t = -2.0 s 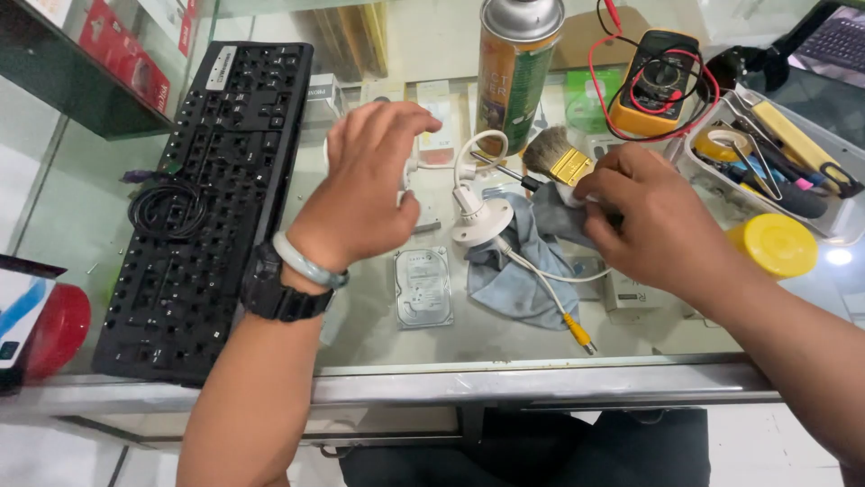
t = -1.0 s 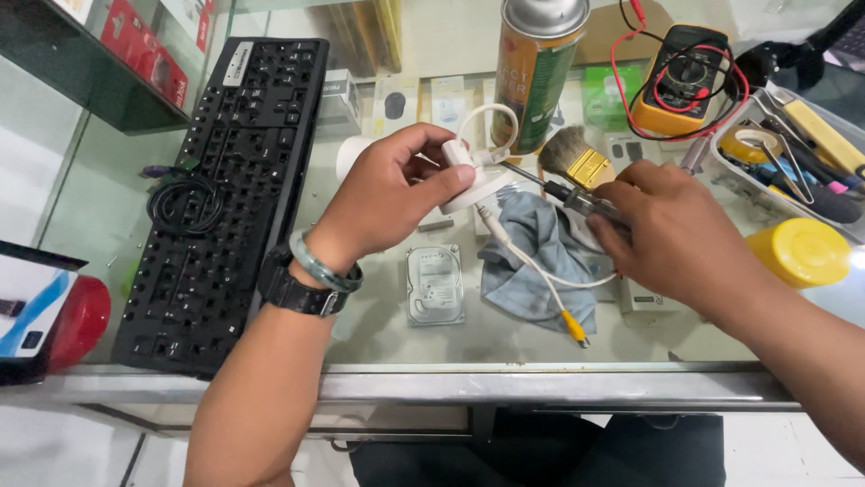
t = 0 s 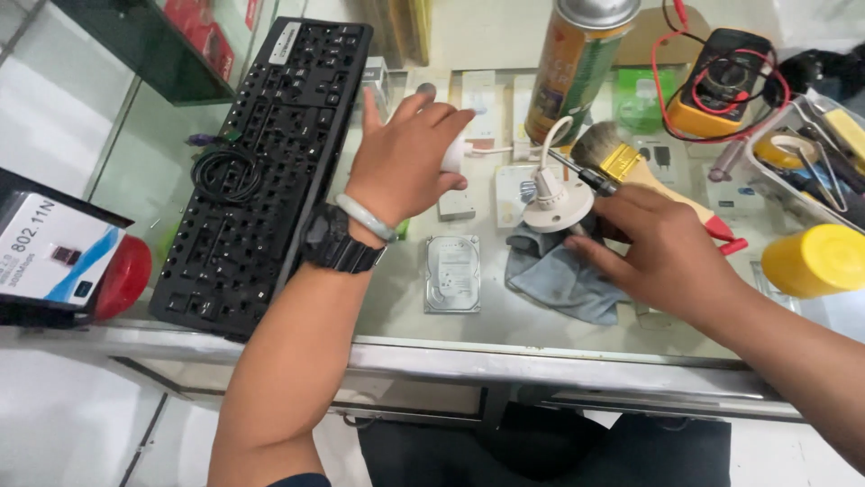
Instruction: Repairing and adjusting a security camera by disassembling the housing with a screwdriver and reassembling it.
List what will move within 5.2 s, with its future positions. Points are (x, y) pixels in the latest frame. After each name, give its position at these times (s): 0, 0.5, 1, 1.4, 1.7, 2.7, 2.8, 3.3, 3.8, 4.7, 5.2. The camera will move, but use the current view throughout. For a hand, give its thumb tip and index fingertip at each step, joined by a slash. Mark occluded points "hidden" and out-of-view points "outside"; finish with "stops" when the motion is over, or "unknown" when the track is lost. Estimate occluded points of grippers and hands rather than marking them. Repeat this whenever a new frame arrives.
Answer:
white security camera body: (446, 152) (461, 102) (475, 100) (485, 105) (482, 92) (504, 104) (507, 106) (503, 134) (504, 228) stops
white round camera mounting base: (557, 204) (610, 200) (588, 222) (579, 229) (574, 239) (571, 243) (571, 237) (604, 228) (707, 196) (710, 199) (717, 192)
white camera swivel joint sleeve: hidden (521, 75) (474, 113) (483, 122) (500, 141) (539, 182) (538, 173) (501, 128) (499, 102) (510, 138) (555, 203)
left hand: (461, 183)/(471, 113) (481, 132)/(446, 83) (498, 135)/(454, 64) (506, 144)/(476, 100) (500, 140)/(493, 122) (529, 140)/(554, 143) (522, 135)/(550, 140) (511, 156)/(502, 119) (499, 127)/(488, 94) (508, 151)/(510, 102) (551, 227)/(540, 186)
right hand: (571, 243)/(593, 228) (627, 211)/(639, 191) (610, 236)/(610, 214) (607, 247)/(587, 216) (602, 254)/(585, 229) (633, 244)/(586, 229) (635, 243)/(590, 209) (591, 244)/(583, 196) (730, 185)/(704, 149) (667, 206)/(706, 175) (668, 216)/(727, 208)

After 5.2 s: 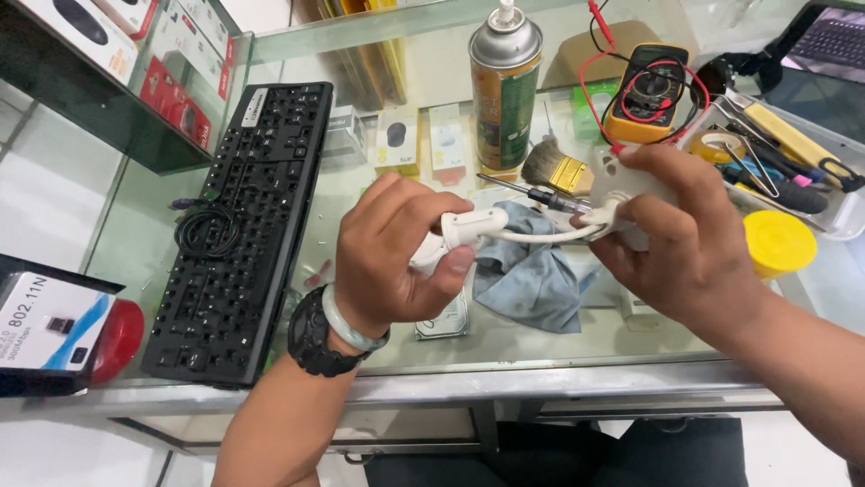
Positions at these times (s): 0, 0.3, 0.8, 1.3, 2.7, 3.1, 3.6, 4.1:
white round camera mounting base: (627, 198) (628, 211) (654, 224) (646, 254) (633, 249) (633, 248) (622, 256) (619, 267)
white camera swivel joint sleeve: (472, 226) (465, 224) (539, 268) (566, 272) (543, 255) (548, 263) (543, 259) (542, 258)
left hand: (464, 249)/(462, 212) (466, 254)/(463, 207) (530, 286)/(525, 243) (548, 302)/(539, 251) (497, 253)/(517, 273) (524, 283)/(524, 253) (533, 291)/(519, 246) (535, 290)/(516, 248)
right hand: (594, 223)/(636, 211) (610, 249)/(625, 200) (619, 235)/(670, 185) (603, 278)/(659, 231) (616, 333)/(629, 195) (581, 302)/(631, 245) (576, 300)/(622, 234) (580, 286)/(614, 250)

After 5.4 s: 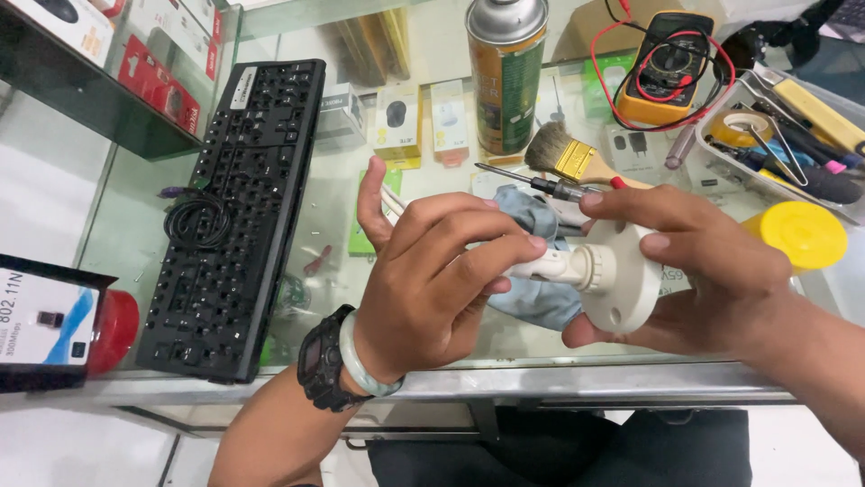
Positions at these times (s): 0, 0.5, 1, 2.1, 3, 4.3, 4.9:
white round camera mounting base: (615, 273) (627, 306) (625, 274) (603, 274) (585, 283) (572, 275) (578, 296)
white camera swivel joint sleeve: (541, 264) (533, 305) (545, 303) (579, 237) (524, 234) (527, 296) (539, 296)
left hand: (502, 265)/(536, 251) (541, 314)/(504, 273) (541, 314)/(519, 310) (447, 325)/(478, 324) (520, 278)/(468, 254) (546, 313)/(463, 270) (549, 310)/(502, 265)
right hand: (576, 348)/(652, 244) (659, 346)/(672, 361) (586, 309)/(619, 253) (608, 348)/(594, 229) (537, 304)/(559, 237) (531, 315)/(558, 263) (548, 338)/(537, 263)

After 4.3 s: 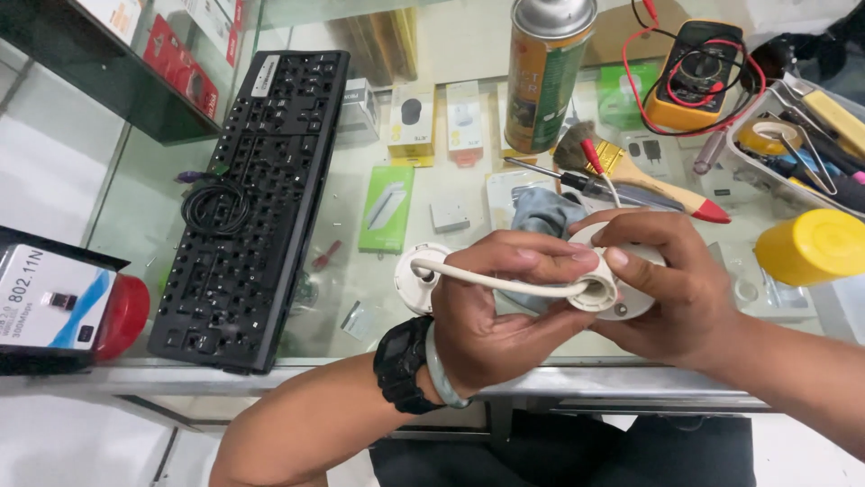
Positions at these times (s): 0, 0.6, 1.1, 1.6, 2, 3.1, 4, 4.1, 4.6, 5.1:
white round camera mounting base: (624, 271) (624, 294) (631, 277) (631, 262) (629, 267) (622, 283) (642, 273) (645, 269) (648, 247) (649, 235)
white camera swivel joint sleeve: (593, 288) (602, 289) (591, 262) (568, 220) (570, 235) (572, 231) (574, 241) (574, 239) (576, 225) (579, 222)
left hand: (604, 307)/(532, 259) (607, 305)/(567, 255) (600, 294)/(562, 228) (563, 243)/(568, 200) (566, 250)/(571, 206) (566, 249)/(558, 200) (566, 251)/(569, 218) (563, 253)/(570, 215) (577, 256)/(557, 187) (577, 246)/(571, 204)
right hand: (573, 312)/(618, 257) (590, 335)/(580, 260) (589, 303)/(626, 233) (597, 271)/(607, 229) (606, 253)/(600, 258) (572, 312)/(629, 247) (634, 341)/(632, 226) (657, 319)/(620, 229) (710, 206)/(609, 241) (698, 176)/(595, 234)

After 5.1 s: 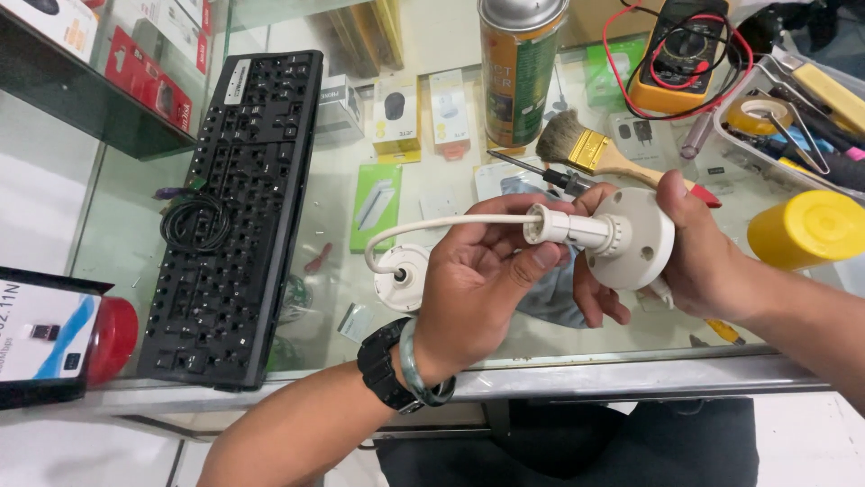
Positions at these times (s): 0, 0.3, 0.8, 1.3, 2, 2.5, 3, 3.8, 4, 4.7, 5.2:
white security camera body: (403, 277) (403, 277) (403, 277) (403, 277) (403, 277) (400, 270) (412, 261) (396, 293) (396, 289) (396, 272) (397, 273)
white round camera mounting base: (627, 238) (617, 242) (602, 250) (599, 249) (611, 270) (610, 241) (579, 229) hidden hidden (590, 269) (589, 269)
white camera swivel joint sleeve: (556, 227) (547, 223) (531, 228) (535, 218) (543, 239) (536, 209) (535, 198) hidden hidden (541, 226) (542, 228)
left hand: (554, 253)/(547, 208) (551, 262)/(532, 190) (538, 245)/(524, 199) (535, 240)/(518, 173) (548, 258)/(543, 214) (531, 220)/(537, 174) (532, 205)/(539, 166) (549, 213)/(547, 189) (550, 211)/(548, 179) (545, 240)/(542, 199) (548, 244)/(545, 203)
right hand: (674, 176)/(574, 237) (667, 229)/(592, 223) (615, 288)/(595, 207) (559, 300)/(605, 208) (601, 271)/(613, 266) (586, 250)/(629, 216) (415, 168)/(384, 166) (311, 234)/(320, 254) (292, 252)/(292, 271) (567, 239)/(563, 244) (571, 238)/(567, 240)

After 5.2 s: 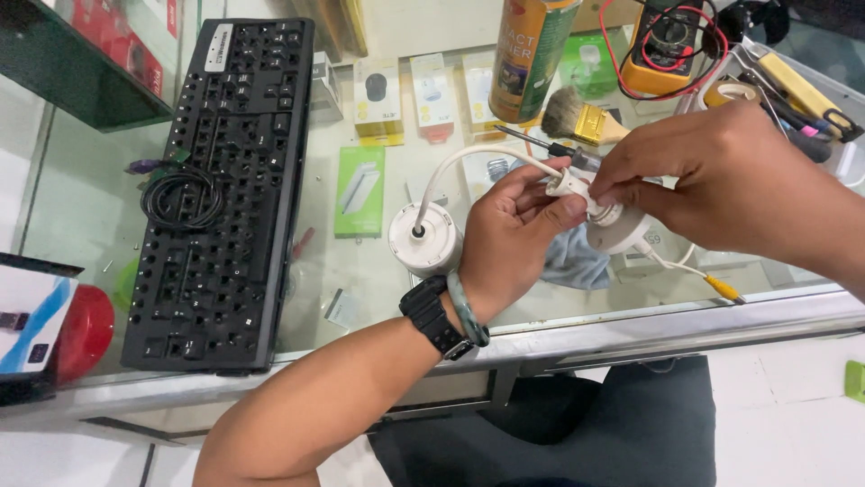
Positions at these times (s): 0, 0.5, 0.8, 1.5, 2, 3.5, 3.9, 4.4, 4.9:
white round camera mounting base: (616, 225) (609, 227) (604, 225) (622, 225) (619, 236) (609, 245) (609, 246) (617, 238) (611, 238)
white camera swivel joint sleeve: (570, 188) (562, 189) (555, 190) (573, 202) (569, 203) (570, 214) stops
left hand: (580, 202)/(570, 166) (575, 203)/(563, 168) (566, 200)/(554, 171) (579, 209)/(562, 185) (581, 216)/(565, 188) (586, 230)/(571, 195) stops
right hand: (606, 193)/(603, 195) (598, 192)/(591, 204) (586, 191)/(583, 194) (637, 180)/(624, 168) (615, 204)/(600, 205) (601, 225)/(620, 224) (605, 221)/(628, 227) (634, 190)/(619, 188) (629, 199)/(608, 209)

